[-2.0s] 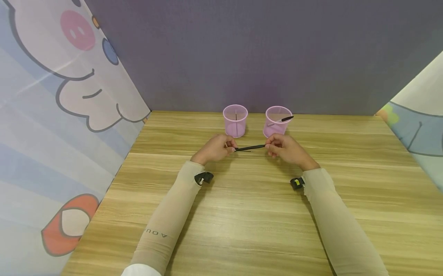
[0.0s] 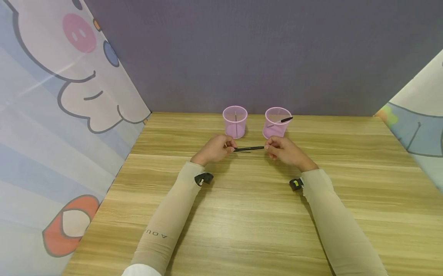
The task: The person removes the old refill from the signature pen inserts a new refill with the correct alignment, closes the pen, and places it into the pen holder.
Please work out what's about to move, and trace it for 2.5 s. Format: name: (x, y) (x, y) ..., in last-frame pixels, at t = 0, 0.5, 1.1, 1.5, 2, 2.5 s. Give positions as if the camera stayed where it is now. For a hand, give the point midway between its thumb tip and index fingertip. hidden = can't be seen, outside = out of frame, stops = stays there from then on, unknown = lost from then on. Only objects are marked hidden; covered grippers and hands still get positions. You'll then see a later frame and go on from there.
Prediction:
black pen cap and tip section: (242, 149) (242, 146) (243, 143) (243, 140) (242, 136) (240, 132)
pen barrel with black grip: (260, 148) (260, 146) (261, 143) (262, 140) (262, 136) (262, 133)
left hand: (234, 150) (235, 147) (236, 142) (236, 139) (235, 134) (234, 128)
right hand: (267, 150) (267, 148) (268, 145) (269, 142) (270, 138) (271, 134)

